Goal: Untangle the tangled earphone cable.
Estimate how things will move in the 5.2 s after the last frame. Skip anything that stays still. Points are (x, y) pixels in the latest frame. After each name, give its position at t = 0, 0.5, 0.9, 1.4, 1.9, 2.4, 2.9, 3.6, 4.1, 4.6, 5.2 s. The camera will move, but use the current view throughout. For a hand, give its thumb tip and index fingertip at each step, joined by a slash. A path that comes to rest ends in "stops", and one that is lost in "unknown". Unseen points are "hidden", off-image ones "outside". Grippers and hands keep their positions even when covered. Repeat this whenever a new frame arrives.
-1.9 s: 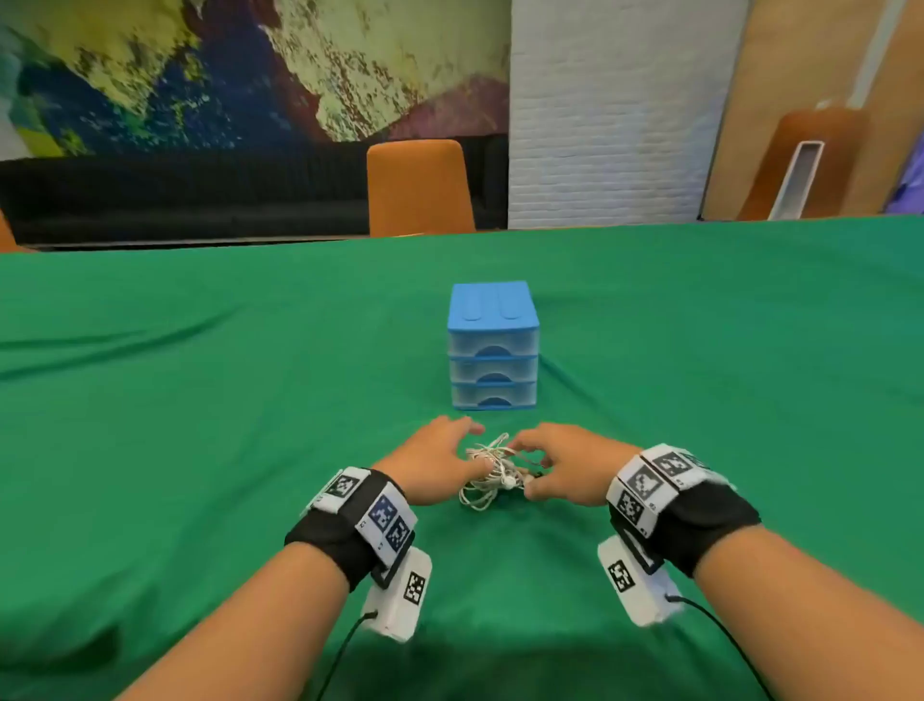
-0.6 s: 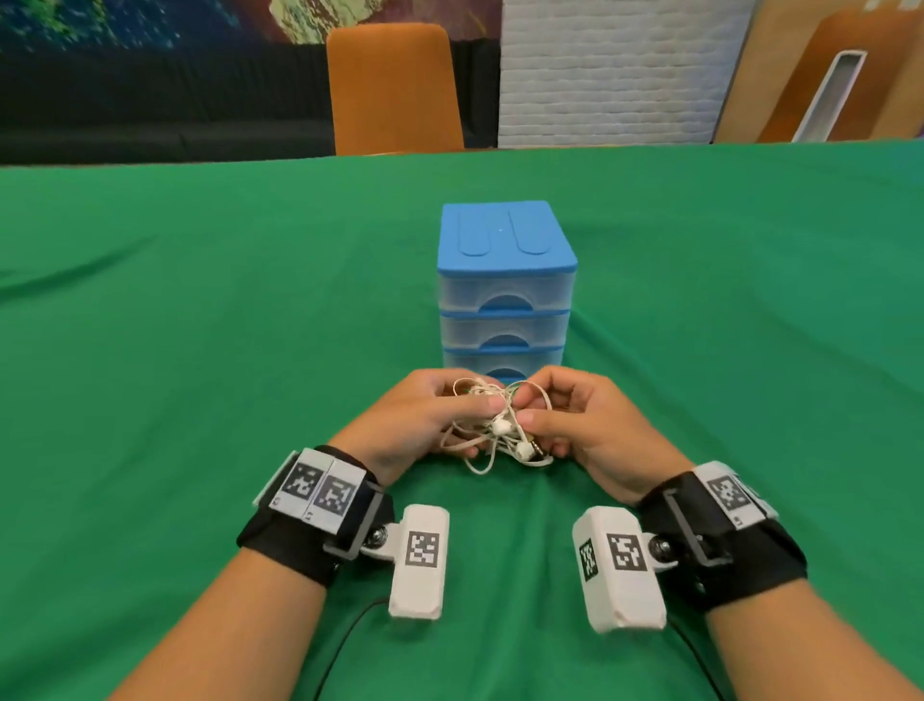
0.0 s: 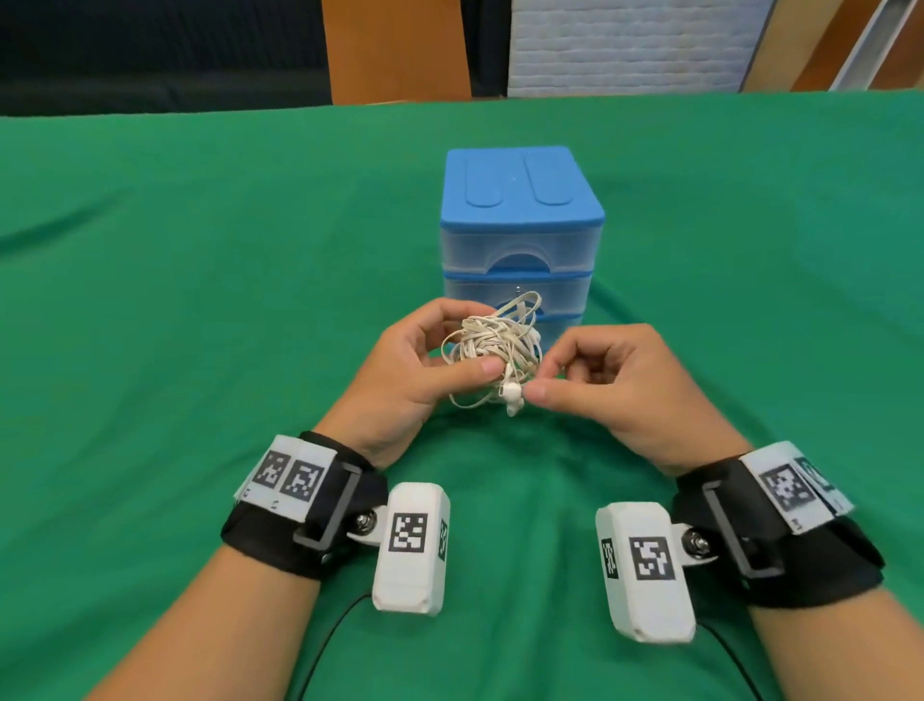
tangled white earphones: (495, 347) (495, 345) (516, 362) (516, 363) (515, 358) (522, 358) (523, 363) (520, 377) (518, 404) (533, 385) (508, 385)
left hand: (498, 370)/(491, 316) (492, 366)/(488, 316) (511, 369)/(510, 330) (510, 368)/(509, 330) (512, 369)/(509, 329) (499, 355)/(511, 313) (511, 370)/(513, 315) (506, 366)/(506, 343) (518, 383)/(507, 362) (519, 392)/(519, 334) (497, 349)/(496, 336)
right hand: (524, 393)/(548, 390) (542, 367)/(549, 361) (548, 369)/(546, 353) (551, 341)/(552, 374) (545, 359)/(550, 371) (547, 365)/(542, 375) (553, 360)/(552, 384) (568, 332)/(551, 336) (537, 362)/(544, 369) (555, 329)/(555, 343) (532, 354)/(533, 338)

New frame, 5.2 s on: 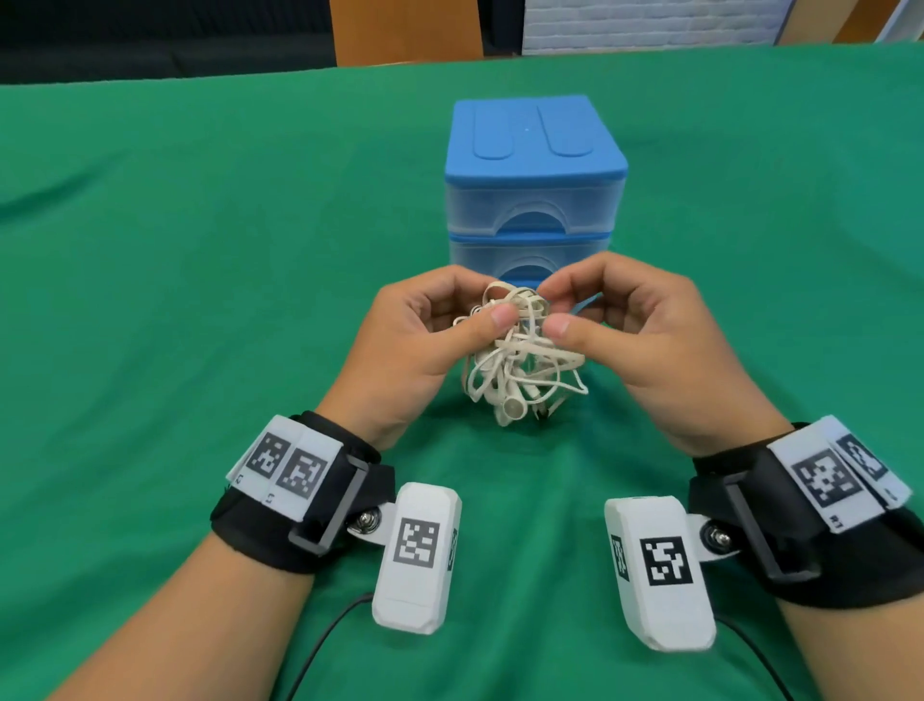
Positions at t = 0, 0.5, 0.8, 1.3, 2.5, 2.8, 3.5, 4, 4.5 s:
tangled white earphones: (520, 356) (530, 367) (526, 360) (513, 331) (520, 347) (516, 352) (508, 342) (510, 348) (510, 389)
left hand: (508, 316)/(507, 303) (533, 352)/(537, 309) (513, 349)/(520, 299) (497, 319)/(491, 277) (516, 330)/(510, 275) (518, 335)/(511, 284) (500, 323)/(496, 273) (509, 330)/(503, 288) (505, 310)/(527, 297)
right hand: (546, 322)/(547, 305) (562, 304)/(564, 308) (576, 281)/(575, 275) (537, 343)/(547, 301) (533, 348)/(543, 339) (547, 333)/(554, 333) (555, 328)/(557, 319) (561, 326)/(558, 314) (547, 338)/(535, 323)

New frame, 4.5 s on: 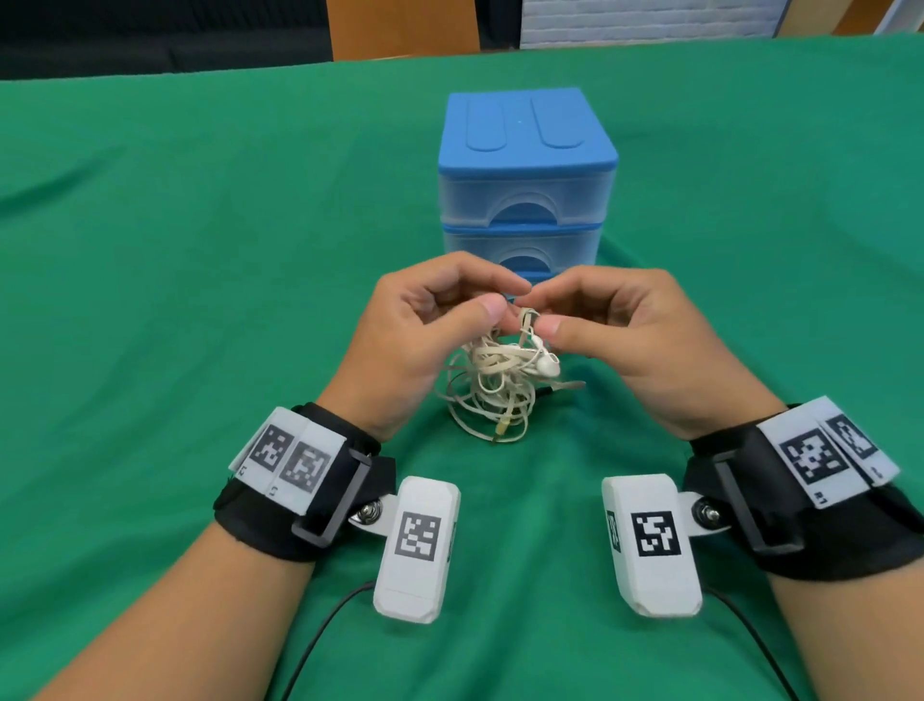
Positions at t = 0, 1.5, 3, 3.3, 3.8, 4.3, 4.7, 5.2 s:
tangled white earphones: (501, 376) (504, 359) (504, 368) (509, 367) (523, 366) (525, 365) (524, 363) (519, 354)
left hand: (496, 299)/(517, 286) (520, 322)/(515, 327) (527, 347)/(495, 321) (535, 351)/(491, 306) (540, 354)/(506, 325) (531, 335)/(523, 311) (510, 357)/(515, 318) (509, 328)/(493, 319)
right hand: (537, 326)/(525, 312) (586, 252)/(593, 275) (620, 276)/(635, 287) (581, 293)/(577, 319) (575, 281)/(577, 305) (564, 295)/(579, 310) (568, 299)/(585, 312) (557, 303)/(567, 318)

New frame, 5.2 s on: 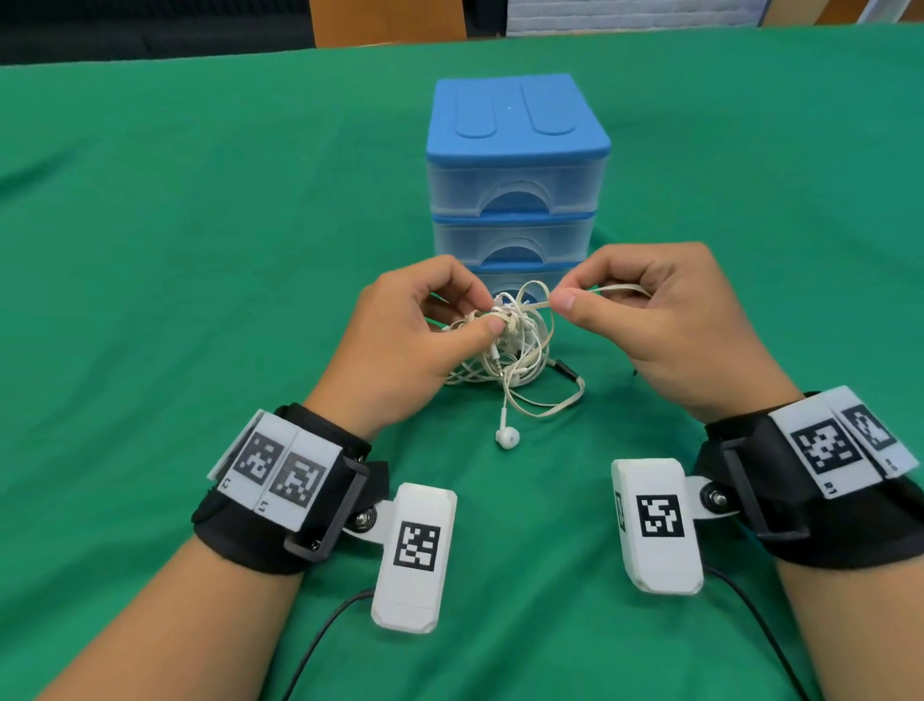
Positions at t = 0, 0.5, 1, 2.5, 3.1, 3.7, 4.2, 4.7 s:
tangled white earphones: (513, 347) (518, 354) (510, 347) (515, 347) (521, 351) (533, 363) (530, 359) (526, 358)
left hand: (502, 320)/(486, 311) (503, 345)/(516, 311) (498, 308)/(488, 315) (483, 286)/(478, 288) (510, 307)/(515, 304) (524, 343)/(515, 335) (509, 323)/(496, 333) (522, 307)/(493, 304)
right hand: (550, 294)/(561, 309) (549, 306)/(549, 320) (549, 307)/(557, 316) (539, 323)/(542, 304) (541, 316)/(543, 293) (540, 326)/(540, 303) stops

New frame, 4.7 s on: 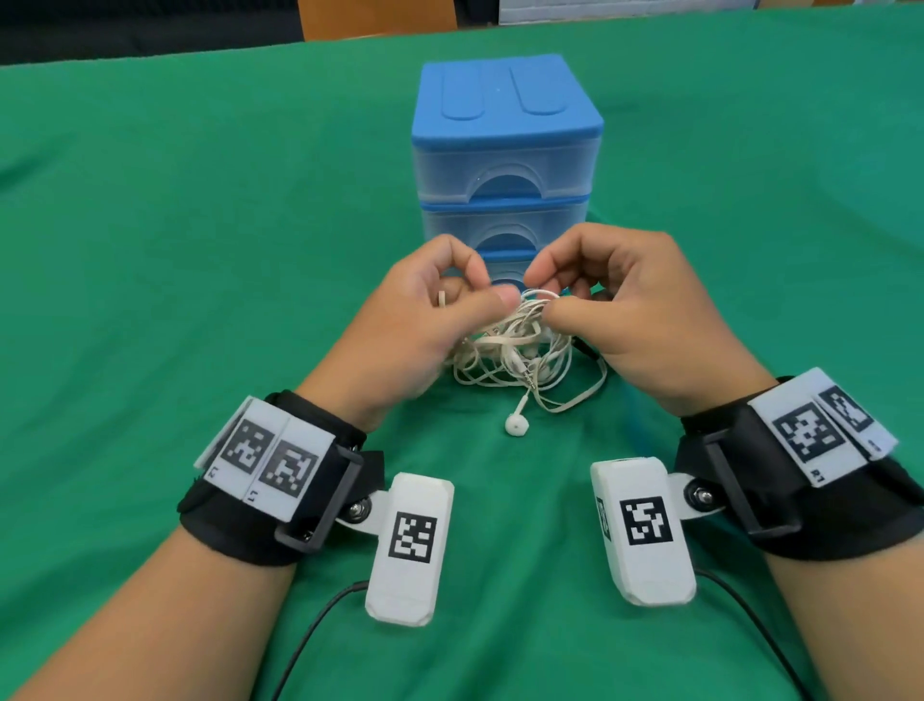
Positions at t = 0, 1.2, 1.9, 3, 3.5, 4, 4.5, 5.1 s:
tangled white earphones: (520, 348) (534, 335) (529, 327) (516, 323) (517, 331) (527, 328) (521, 350) (548, 340)
left hand: (514, 295)/(485, 292) (392, 193)/(388, 212) (462, 302)/(474, 269) (499, 270)/(489, 286) (443, 229)/(450, 265) (464, 250)/(510, 226) (507, 301)/(541, 287) (499, 294)/(508, 303)
right hand: (539, 312)/(528, 289) (570, 296)/(565, 281) (567, 291)/(568, 266) (526, 310)/(513, 264) (527, 301)/(529, 296) (572, 284)/(542, 251) (522, 283)/(507, 245) (621, 204)/(635, 241)

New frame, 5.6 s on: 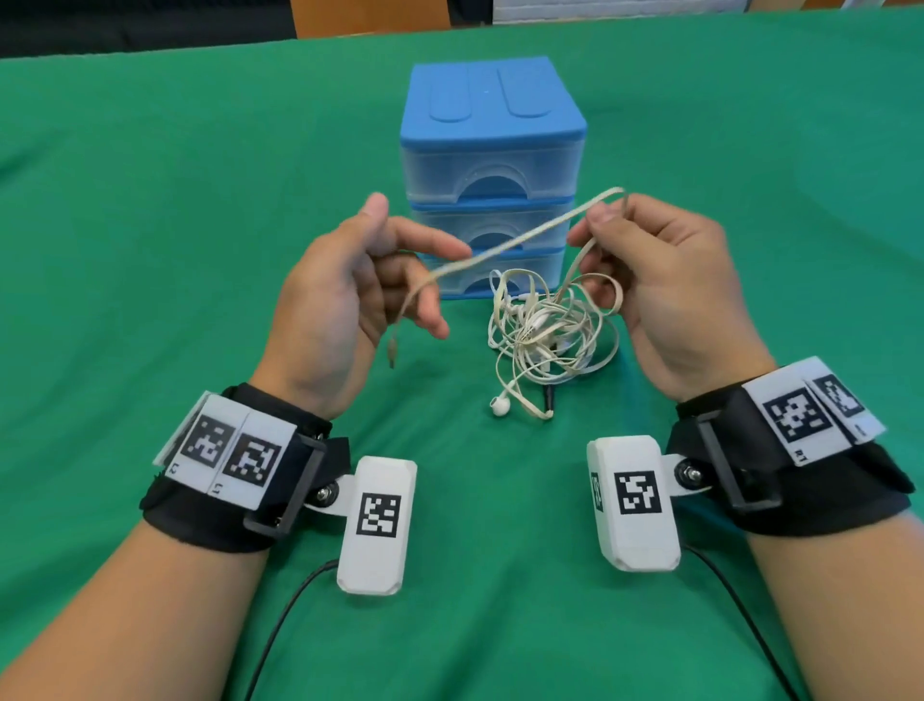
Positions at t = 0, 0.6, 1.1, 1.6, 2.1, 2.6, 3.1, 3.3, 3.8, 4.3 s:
tangled white earphones: (550, 332) (525, 339) (481, 321) (501, 314) (500, 325) (506, 342) (508, 352) (499, 338) (506, 371) (491, 354)
left hand: (387, 206)/(460, 249) (526, 330)/(519, 300) (501, 297)/(452, 299) (469, 321)/(487, 298) (480, 301)/(492, 295) (496, 301)/(486, 304) (486, 283)/(494, 312) (404, 214)/(415, 242) (517, 300)/(487, 330) (417, 208)/(389, 241)
right hand: (591, 213)/(584, 240) (550, 235)/(534, 235) (557, 238)/(595, 286) (538, 285)/(541, 289) (535, 301)/(520, 293) (515, 298)/(503, 279) (506, 314)/(520, 320) (512, 312)/(525, 320) (502, 303)/(514, 307) (508, 305)/(520, 312)

